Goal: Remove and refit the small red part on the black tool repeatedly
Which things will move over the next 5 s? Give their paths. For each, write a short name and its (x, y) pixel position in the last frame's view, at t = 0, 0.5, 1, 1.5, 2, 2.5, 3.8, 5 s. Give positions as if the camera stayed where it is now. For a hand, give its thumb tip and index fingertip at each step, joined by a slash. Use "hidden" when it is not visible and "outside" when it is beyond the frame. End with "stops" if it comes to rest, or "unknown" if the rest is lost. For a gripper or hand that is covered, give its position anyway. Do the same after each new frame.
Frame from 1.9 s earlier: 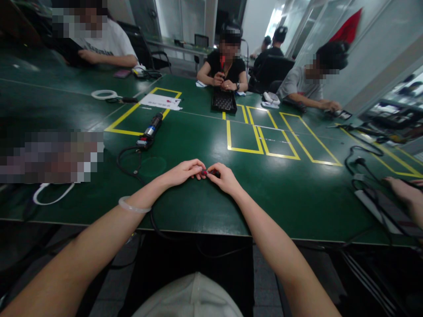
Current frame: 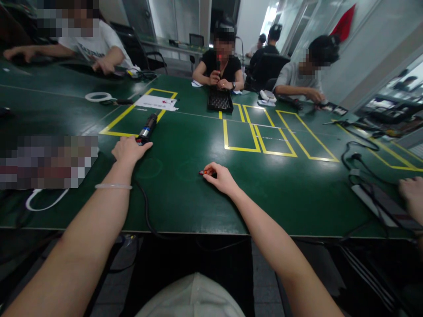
black corded electric screwdriver: (147, 129) (166, 137) (207, 154) (207, 155) (208, 154) (188, 143) hidden (141, 129)
small red part: (206, 173) (206, 171) (209, 171) (207, 171) (201, 169) (181, 157) hidden (206, 167)
left hand: (154, 143)/(136, 142) (171, 154)/(158, 146) (203, 175)/(198, 163) (206, 176)/(200, 163) (204, 173)/(199, 163) (186, 161)/(179, 150) unknown
right hand: (204, 176)/(204, 173) (204, 176)/(204, 172) (204, 174)/(206, 171) (204, 175)/(206, 172) (208, 168)/(206, 169) (211, 168)/(210, 170) (208, 170)/(207, 172) (207, 168)/(210, 165)

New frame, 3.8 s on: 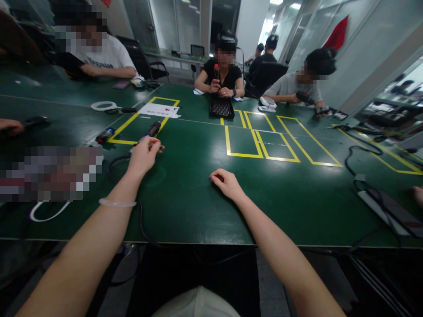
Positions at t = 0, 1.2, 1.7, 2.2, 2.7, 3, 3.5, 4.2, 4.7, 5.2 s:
black corded electric screwdriver: hidden (148, 139) (148, 139) (148, 139) (148, 139) (148, 139) (148, 139) (150, 140) (187, 149) (213, 165)

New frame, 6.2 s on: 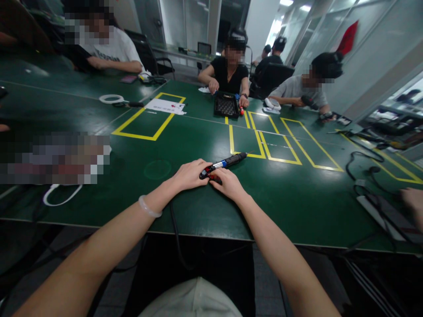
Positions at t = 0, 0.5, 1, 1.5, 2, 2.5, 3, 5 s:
black corded electric screwdriver: (221, 165) (222, 164) (222, 163) (223, 162) (223, 161) (222, 162) (223, 162) (157, 127)
small red part: (213, 178) (212, 176) (211, 176) (211, 175) (211, 174) (212, 175) (209, 171) (160, 141)
left hand: (208, 178)/(212, 164) (211, 179)/(212, 165) (211, 177)/(212, 165) (211, 177)/(212, 165) (211, 177)/(212, 164) (211, 177)/(212, 165) (210, 174)/(210, 164) (160, 137)/(161, 137)
right hand: (212, 181)/(210, 178) (212, 177)/(209, 178) (214, 177)/(209, 176) (214, 177)/(209, 174) (214, 177)/(209, 174) (214, 177)/(209, 174) (215, 176)/(211, 171) (218, 174)/(214, 172)

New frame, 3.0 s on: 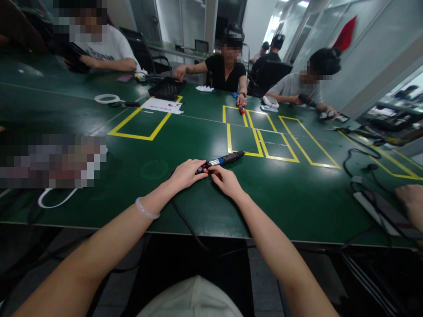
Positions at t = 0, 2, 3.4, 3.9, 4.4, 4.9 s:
black corded electric screwdriver: (219, 161) (152, 127) (150, 133) stops
small red part: (206, 171) (156, 141) (207, 175) stops
left hand: (206, 174)/(206, 164) (155, 137)/(156, 137) (208, 176)/(205, 180) (207, 172)/(205, 181) (208, 175)/(204, 180) (207, 176)/(206, 178)

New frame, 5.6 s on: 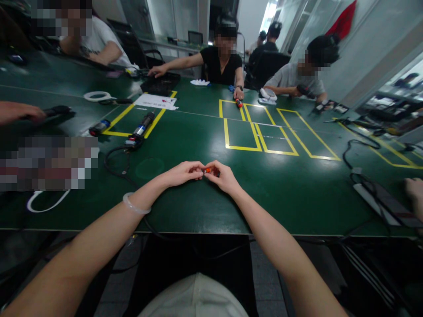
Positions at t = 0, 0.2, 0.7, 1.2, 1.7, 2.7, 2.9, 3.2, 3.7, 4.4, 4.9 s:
black corded electric screwdriver: (141, 129) (141, 129) (141, 129) (141, 129) (141, 129) (141, 129) (142, 129) (141, 129) (150, 132) (207, 153) (210, 155)
left hand: (205, 175)/(206, 174) (205, 178)/(205, 175) (205, 172)/(204, 177) (204, 169)/(203, 177) (206, 171)/(203, 178) (180, 147)/(180, 147) (144, 139)/(128, 126) (143, 145)/(129, 143) (153, 148)/(144, 141) (199, 172)/(198, 161) (203, 175)/(203, 164)

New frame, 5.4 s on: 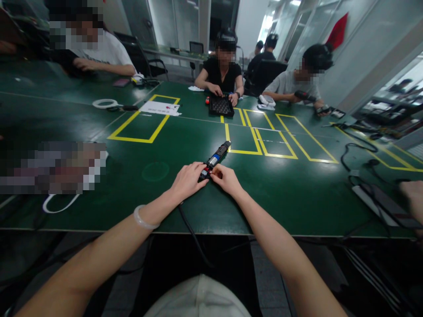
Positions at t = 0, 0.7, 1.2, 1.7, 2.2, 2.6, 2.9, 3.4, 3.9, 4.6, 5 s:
black corded electric screwdriver: (215, 159) (217, 157) (217, 157) (212, 151) (169, 136) (152, 132) (152, 132) (153, 136) stops
small red part: (210, 170) (209, 170) (205, 169) (198, 162) (159, 147) (150, 146) (152, 146) (166, 143) (214, 174) (212, 170) (213, 169)
left hand: (207, 179)/(207, 168) (212, 175)/(206, 169) (208, 174)/(205, 165) (200, 168)/(196, 161) (166, 150)/(158, 145) (155, 148)/(146, 143) (157, 149)/(149, 145) (168, 143)/(165, 142) (215, 171)/(217, 166) (212, 173)/(210, 169) (213, 172)/(211, 168)
right hand: (211, 175)/(213, 176) (214, 174)/(212, 176) (218, 170)/(214, 168) (219, 170)/(216, 166) (218, 171)/(214, 168) (217, 172)/(214, 170) (217, 172)/(214, 170) (217, 172)/(213, 171) (215, 168)/(214, 171) (213, 174)/(214, 167) (213, 172)/(214, 170)

